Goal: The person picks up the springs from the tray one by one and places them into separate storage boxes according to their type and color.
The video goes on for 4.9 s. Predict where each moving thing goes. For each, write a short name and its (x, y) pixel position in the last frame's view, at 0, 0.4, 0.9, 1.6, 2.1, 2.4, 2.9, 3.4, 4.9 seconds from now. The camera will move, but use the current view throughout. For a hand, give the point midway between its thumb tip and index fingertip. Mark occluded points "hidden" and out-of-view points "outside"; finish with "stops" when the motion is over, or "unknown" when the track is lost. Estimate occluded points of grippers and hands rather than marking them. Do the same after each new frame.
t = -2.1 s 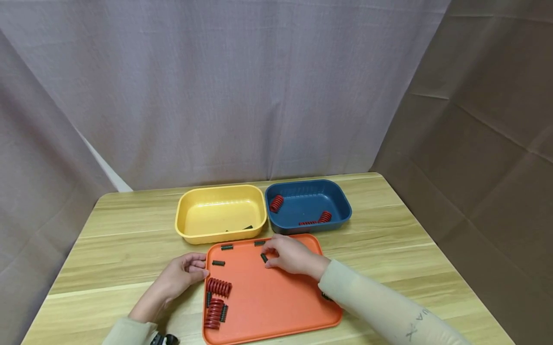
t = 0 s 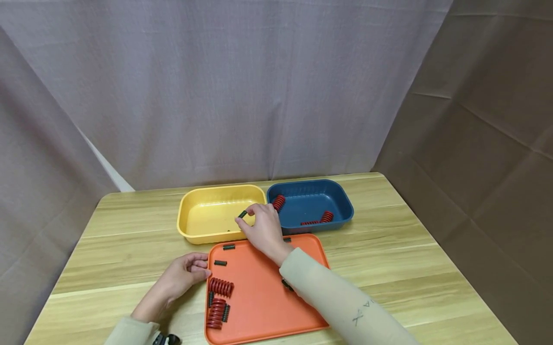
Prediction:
small black spring: (287, 241) (287, 241) (287, 241) (287, 241) (287, 241) (287, 241) (287, 249) stops
right hand: (251, 216) (249, 216) (251, 215) (277, 233) (292, 245) (291, 246) (292, 249) (297, 256) (295, 254)

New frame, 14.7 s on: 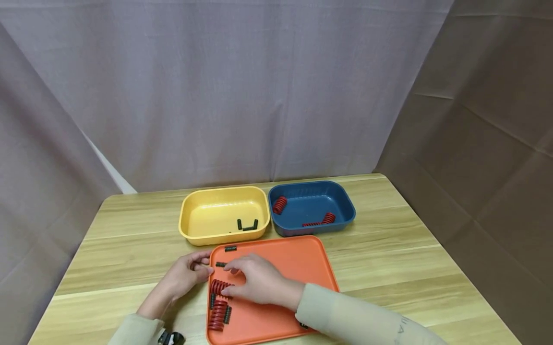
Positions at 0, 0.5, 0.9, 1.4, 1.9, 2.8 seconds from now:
large red spring: (223, 288) (223, 288) (225, 286) (234, 284) (236, 285) (290, 213)
right hand: (233, 279) (231, 285) (237, 287) (248, 286) (249, 287) (299, 217)

